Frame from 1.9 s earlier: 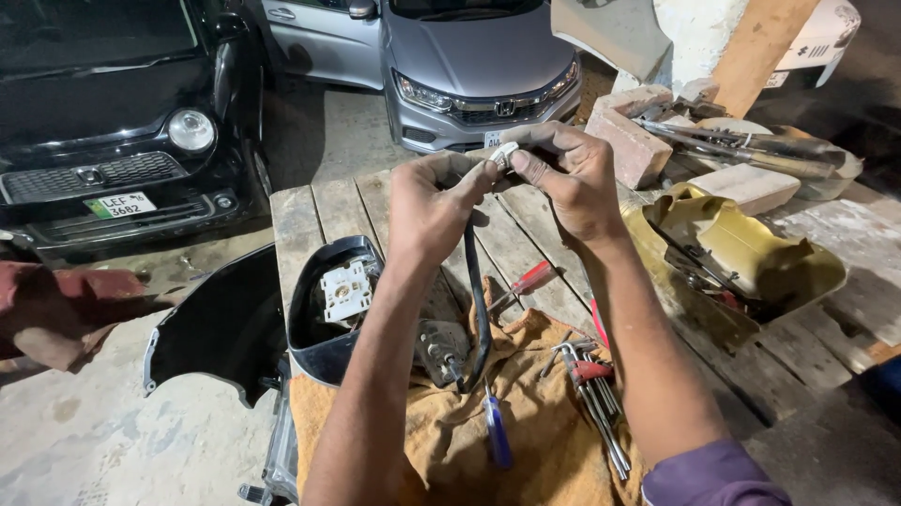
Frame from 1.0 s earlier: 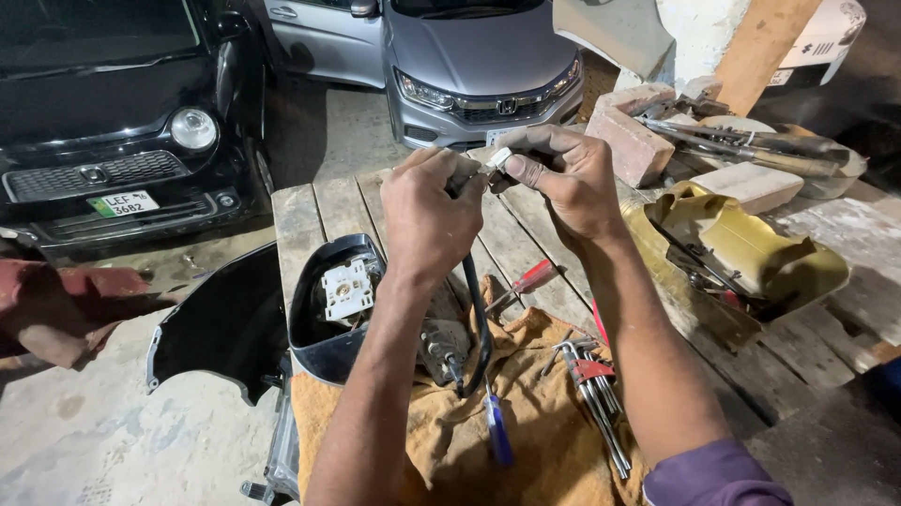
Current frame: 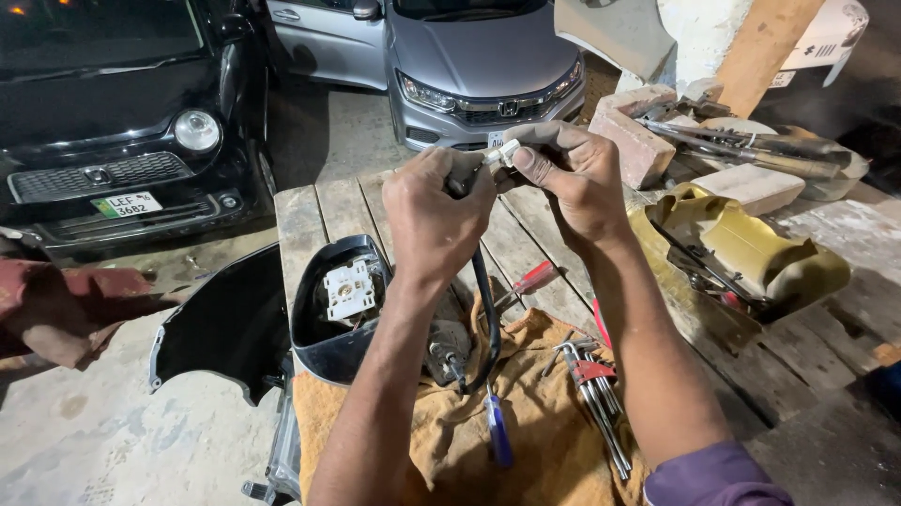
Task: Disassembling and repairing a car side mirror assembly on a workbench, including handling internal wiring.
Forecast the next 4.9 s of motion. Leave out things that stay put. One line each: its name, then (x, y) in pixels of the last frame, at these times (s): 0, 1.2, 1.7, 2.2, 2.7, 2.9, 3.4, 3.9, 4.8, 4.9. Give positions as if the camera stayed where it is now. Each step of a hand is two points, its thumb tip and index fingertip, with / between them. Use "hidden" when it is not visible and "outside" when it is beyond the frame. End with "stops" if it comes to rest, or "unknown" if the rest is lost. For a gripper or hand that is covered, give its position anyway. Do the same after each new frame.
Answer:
black mirror cable with white plug: (484, 285) (479, 285) (461, 288) (459, 289) (455, 289) (456, 290) (467, 288) (450, 279) (487, 285) (496, 285)
small white plastic connector: (510, 150) (508, 148) (506, 148) (497, 165) (493, 162) (495, 169) (501, 160) (510, 156) (525, 151) (524, 145)
left hand: (480, 171)/(480, 163) (481, 167)/(488, 161) (472, 169)/(479, 172) (472, 188)/(471, 198) (468, 184)/(471, 195) (467, 190)/(471, 198) (470, 179)/(474, 170) (468, 159)/(477, 156) (490, 173)/(488, 177) (506, 177)/(499, 181)
right hand: (514, 145)/(514, 131) (514, 145)/(513, 134) (514, 145)/(514, 131) (503, 161)/(506, 141) (497, 155)/(497, 141) (501, 161)/(501, 149) (500, 155)/(499, 143) (497, 212)/(494, 204) (527, 150)/(526, 136) (525, 143)/(526, 131)

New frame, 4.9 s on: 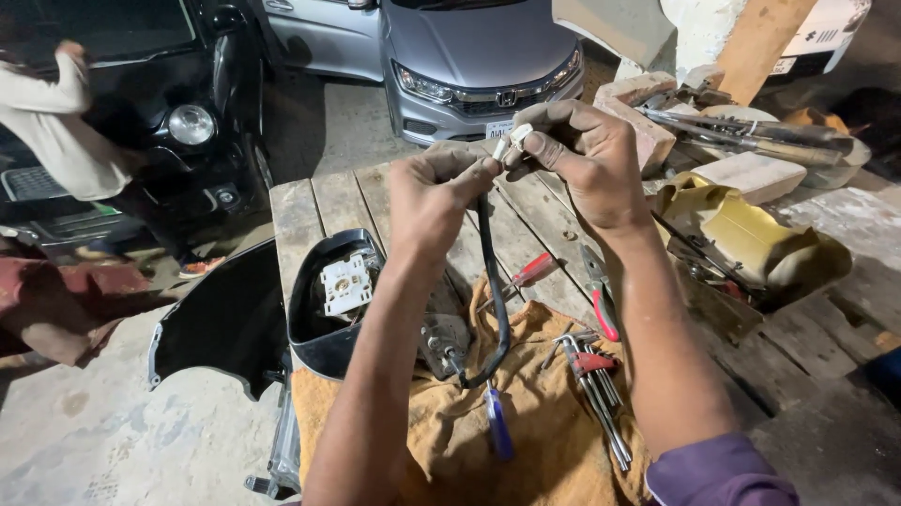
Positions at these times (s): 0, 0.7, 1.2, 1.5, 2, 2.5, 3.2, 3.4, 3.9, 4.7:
black mirror cable with white plug: (493, 278) (482, 276) (477, 283) (467, 284) (463, 281) (472, 281) (466, 281) (467, 281) stops
small white plastic connector: (521, 135) (530, 135) (523, 145) (517, 150) (513, 146) (515, 140) (517, 138) (516, 142) (507, 145) (502, 138)
left hand: (502, 168)/(495, 172) (512, 157)/(502, 150) (499, 171)/(501, 170) (495, 172)/(495, 170) (489, 167)/(490, 165) (504, 168)/(491, 145) (495, 161)/(492, 160) (498, 163)/(496, 156) (490, 163)/(492, 159) (477, 169)/(480, 153)
right hand: (521, 133)/(522, 120) (533, 126)/(529, 117) (520, 144)/(519, 129) (516, 153)/(519, 134) (512, 148)/(509, 132) (514, 140)/(511, 124) (515, 136)/(512, 118) (520, 136)/(514, 123) (502, 145)/(499, 133) (508, 133)/(505, 124)

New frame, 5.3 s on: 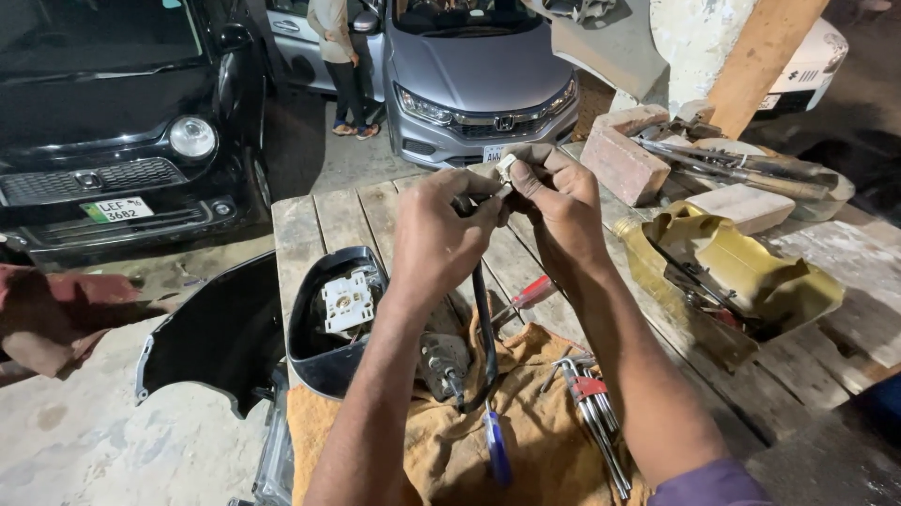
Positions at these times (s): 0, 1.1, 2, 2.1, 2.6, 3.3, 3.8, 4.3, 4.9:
black mirror cable with white plug: (483, 302) (476, 303) (462, 300) (461, 301) (460, 301) (479, 291) (477, 297) (471, 296) (480, 297)
small white plastic connector: (507, 166) (504, 163) (505, 167) (505, 166) (503, 168) (526, 151) (520, 158) stops
left hand: (493, 202)/(499, 187) (482, 187)/(488, 172) (484, 183)/(487, 172) (485, 188)/(490, 178) (482, 177)/(487, 173) (500, 183)/(495, 171) (503, 181)/(498, 180) (489, 180)/(489, 180) (486, 188)/(492, 190)
right hand: (515, 157)/(507, 154) (515, 161)/(507, 152) (517, 163)/(512, 150) (520, 159)/(515, 150) (512, 165)/(514, 148) (540, 147)/(527, 140) (529, 152)/(513, 147) (527, 155)/(519, 147) (524, 162)/(515, 157)

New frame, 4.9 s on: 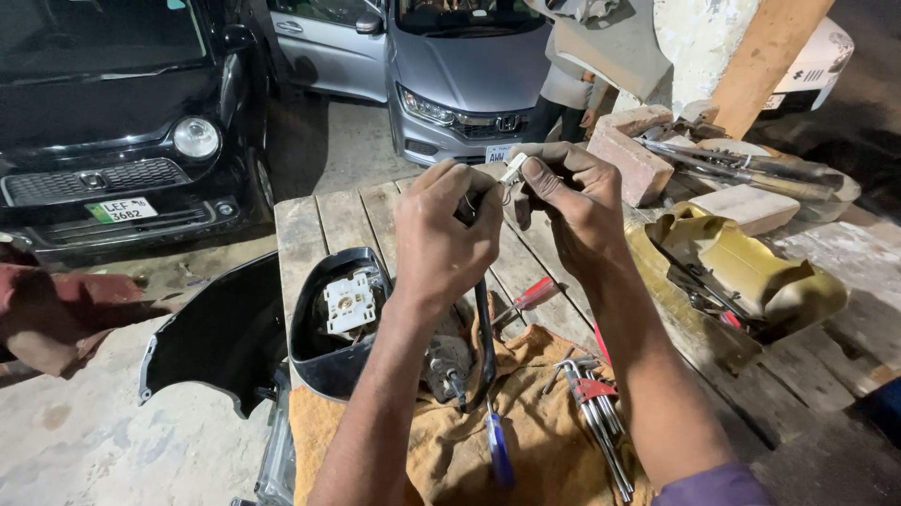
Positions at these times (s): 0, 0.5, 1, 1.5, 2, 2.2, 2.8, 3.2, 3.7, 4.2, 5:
small white plastic connector: (517, 164) (510, 165) (515, 166) (515, 162) (515, 163) (516, 165) (516, 167) (550, 174) (542, 181) (531, 185) (540, 166)
left hand: (488, 190)/(494, 192) (485, 192)/(481, 197) (489, 198)/(493, 205) (501, 186)/(496, 190) (502, 185)/(503, 178) (503, 187)/(504, 182) (498, 190)/(497, 183) (533, 190)/(532, 191) (520, 204)/(521, 209) (513, 200)/(519, 203) (493, 169)/(493, 155)
right hand: (526, 164)/(517, 158) (514, 164)/(506, 161) (522, 168)/(515, 157) (522, 165)/(514, 156) (523, 162)/(515, 153) (524, 162)/(521, 151) (525, 168)/(519, 156) (558, 168)/(550, 156) (549, 189)/(553, 165) (536, 190)/(540, 166) (527, 202)/(533, 178)

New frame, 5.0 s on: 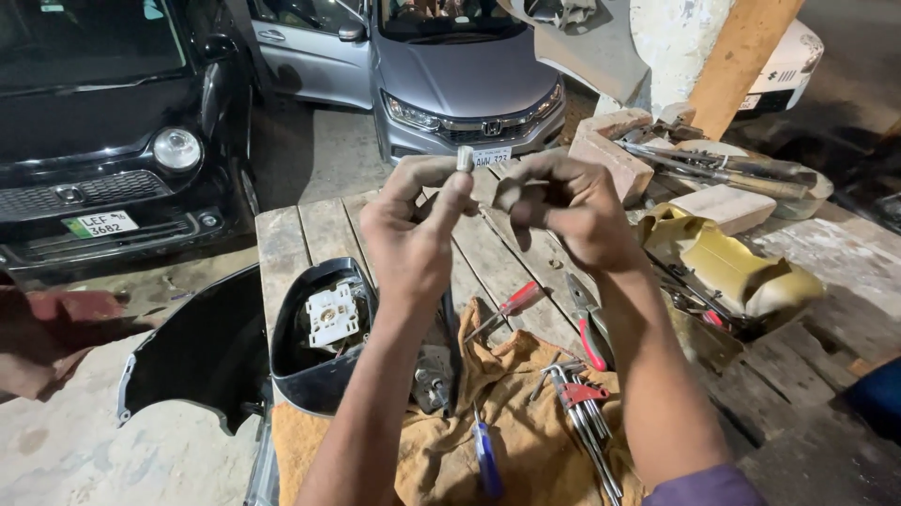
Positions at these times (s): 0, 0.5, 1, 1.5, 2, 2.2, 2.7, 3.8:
black mirror cable with white plug: (448, 306) (476, 303) (485, 318) (483, 302) (536, 306) (534, 302) (547, 305) (554, 319)
small white plastic connector: (516, 173) (521, 160) (497, 187) (472, 180) (448, 173) (451, 177) (468, 194) (488, 192)
left hand: (468, 177)/(467, 163) (511, 202)/(502, 183) (505, 211)/(507, 159) (476, 171)/(443, 159) (456, 180)/(464, 155) (453, 180)/(462, 162) (474, 198)/(483, 172) (506, 198)/(501, 170)
right hand: (505, 209)/(509, 185) (526, 167)/(524, 142) (512, 188)/(505, 167) (449, 207)/(483, 179) (504, 177)/(492, 151) (505, 177)/(517, 149) (522, 181)/(527, 165) (521, 194)/(515, 183)

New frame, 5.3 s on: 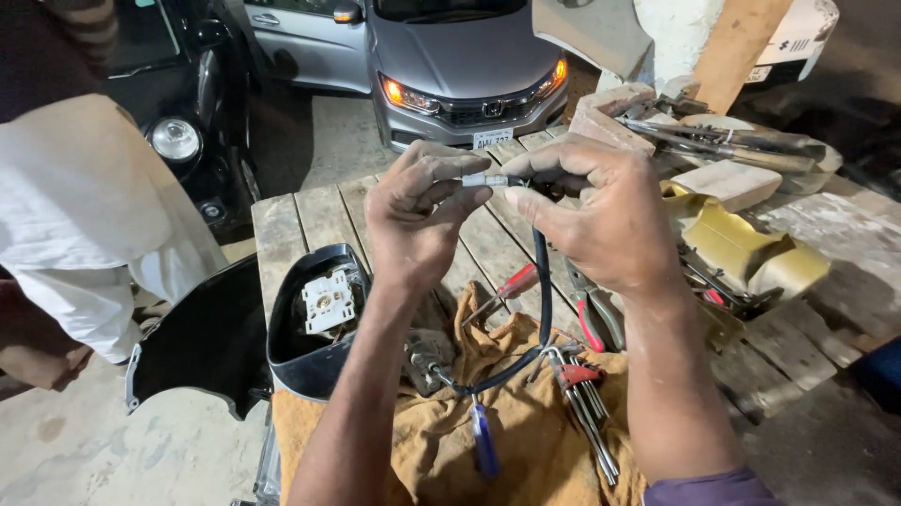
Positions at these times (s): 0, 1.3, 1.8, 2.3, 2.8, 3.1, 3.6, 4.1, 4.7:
left hand: (493, 190)/(481, 162) (490, 195)/(479, 165) (496, 201)/(484, 172) (501, 202)/(487, 171) (497, 197)/(489, 166) (502, 199)/(499, 177) (482, 185)/(472, 158) (495, 196)/(483, 172) (497, 198)/(488, 179)

